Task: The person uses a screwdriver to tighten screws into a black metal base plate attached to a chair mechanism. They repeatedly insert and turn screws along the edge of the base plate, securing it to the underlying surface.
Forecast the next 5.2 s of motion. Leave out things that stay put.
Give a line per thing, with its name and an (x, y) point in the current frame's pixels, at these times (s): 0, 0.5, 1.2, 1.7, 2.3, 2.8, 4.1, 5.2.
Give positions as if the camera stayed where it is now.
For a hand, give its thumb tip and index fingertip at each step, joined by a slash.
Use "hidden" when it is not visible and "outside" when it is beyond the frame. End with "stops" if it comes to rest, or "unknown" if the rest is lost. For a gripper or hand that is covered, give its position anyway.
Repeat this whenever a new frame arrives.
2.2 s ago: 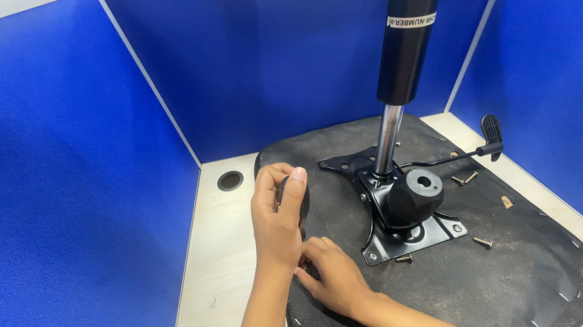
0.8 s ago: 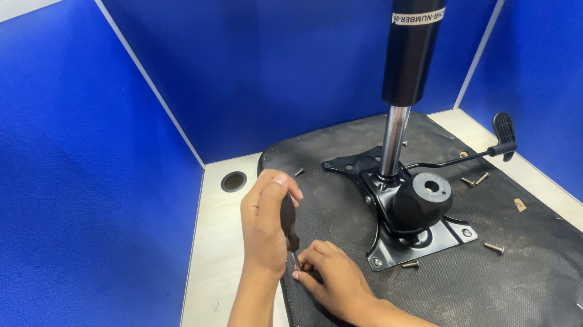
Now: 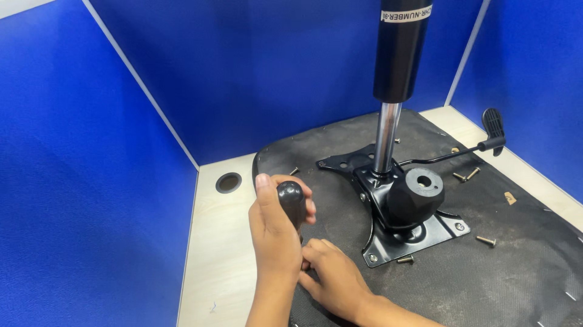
black-handled screwdriver: (296, 218) (275, 206) (299, 207) (301, 208) (286, 211) (300, 218) (270, 209) (298, 225)
left hand: (259, 179)/(305, 197) (293, 187)/(299, 196) (282, 184)/(300, 187) (281, 176)/(306, 183) (310, 181)/(304, 200) (282, 176)/(305, 190) (283, 186)/(273, 187) (319, 196)/(310, 206)

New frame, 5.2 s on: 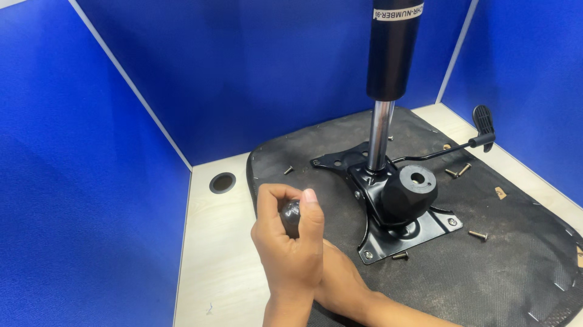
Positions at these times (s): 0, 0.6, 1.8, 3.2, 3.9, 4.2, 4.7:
black-handled screwdriver: (291, 223) (289, 225) (292, 224) (287, 208) (304, 219) (300, 218) (293, 209)
left hand: (311, 193)/(302, 203) (312, 192)/(298, 205) (316, 194)/(307, 203) (309, 187)/(296, 179) (330, 193)/(318, 206) (321, 192)/(319, 204) (276, 189)/(293, 190)

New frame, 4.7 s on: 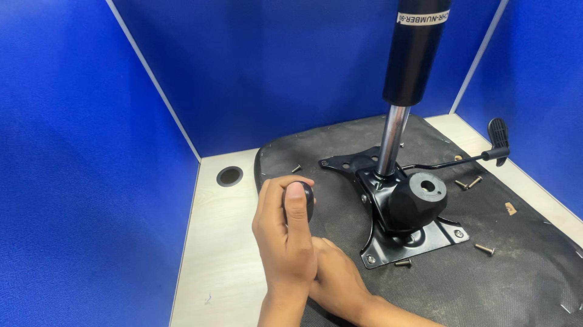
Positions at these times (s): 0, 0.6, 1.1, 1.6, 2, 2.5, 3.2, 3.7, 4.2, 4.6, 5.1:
black-handled screwdriver: (309, 207) (290, 215) (285, 215) (297, 210) (284, 213) (295, 219) (272, 218) (296, 205) (274, 214) (286, 218) (305, 208)
left hand: (294, 185)/(310, 188) (310, 190)/(310, 201) (302, 187)/(301, 192) (271, 187)/(306, 190) (300, 188)/(312, 205) (310, 186)/(305, 189) (287, 192)/(287, 194) (275, 182)/(300, 175) (293, 185)/(300, 201) (306, 189)/(290, 197) (288, 183)/(310, 192)
right hand: (296, 277)/(298, 257) (295, 280)/(296, 255) (299, 276)/(299, 255) (301, 276)/(306, 262) (297, 279)/(302, 261) (296, 277)/(299, 257) (301, 279)/(304, 267) (299, 276)/(306, 266) (298, 275)/(304, 265) (299, 276)/(296, 252) (298, 277)/(307, 265)

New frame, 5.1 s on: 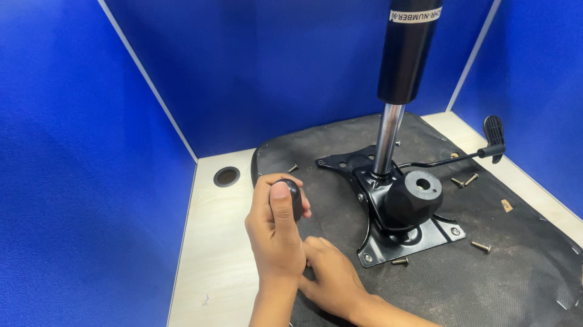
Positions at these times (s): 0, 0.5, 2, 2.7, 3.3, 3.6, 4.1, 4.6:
black-handled screwdriver: (296, 207) (313, 208) (351, 264) (332, 208) (331, 199) (333, 201) (329, 207) (326, 214)
small metal screw: (292, 168) (292, 168) (292, 168) (292, 168) (292, 168) (292, 175) (292, 186) (284, 192)
left hand: (278, 183)/(301, 191) (304, 194)/(321, 203) (299, 263)/(287, 250) (306, 253)/(278, 230) (292, 177)/(280, 149) (299, 172)/(303, 159) (292, 187)/(292, 181) (286, 216)/(287, 210)
right hand: (293, 277)/(302, 264) (320, 183)/(292, 150) (370, 290)/(360, 253) (338, 236)/(340, 232) (338, 230)/(341, 220) (339, 231)/(342, 220) (338, 239)/(342, 229) (336, 247)/(339, 237)

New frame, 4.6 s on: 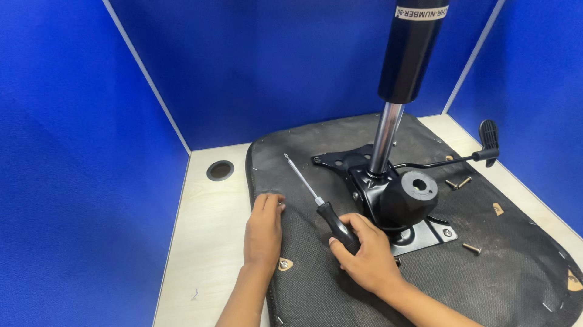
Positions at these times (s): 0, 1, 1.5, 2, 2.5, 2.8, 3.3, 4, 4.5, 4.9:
black-handled screwdriver: (322, 206) (322, 205) (320, 207) (319, 216) (320, 180) (302, 165) (291, 161) (286, 162) (268, 151) (267, 151)
small metal screw: (280, 181) (263, 192) (270, 191) (276, 186) (273, 187) (271, 188) stops
left hand: (281, 206)/(281, 199) (259, 194)/(261, 188) (267, 193)/(271, 186) (274, 191)/(273, 189) (272, 192)/(270, 187) (271, 194)/(270, 188) (269, 195)/(264, 187) (266, 195)/(265, 189) (275, 191)/(266, 189) (270, 190)/(264, 189)
right hand: (331, 241)/(335, 230) (332, 242)/(337, 229) (331, 243)/(336, 229) (336, 250)/(340, 215) (326, 179)/(341, 147) (305, 160)/(320, 128) (291, 153)/(304, 119) (283, 155)/(296, 120) (263, 112)/(269, 101) (255, 116)/(256, 95)

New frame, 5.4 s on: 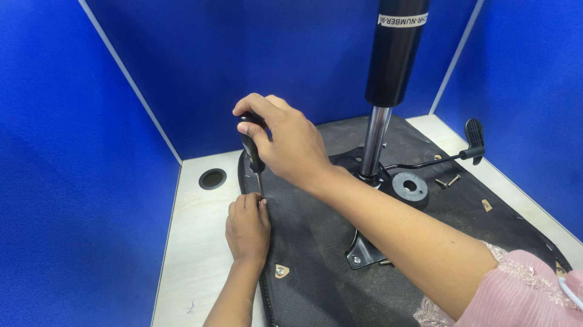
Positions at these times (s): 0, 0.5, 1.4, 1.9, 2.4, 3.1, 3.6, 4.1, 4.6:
right hand: (240, 124)/(239, 110) (258, 117)/(253, 99) (242, 130)/(266, 123) (243, 124)/(249, 116) (239, 140)/(242, 116) (246, 124)/(241, 114) (238, 130)/(233, 112) (237, 135)/(265, 133) (244, 126)/(249, 131)

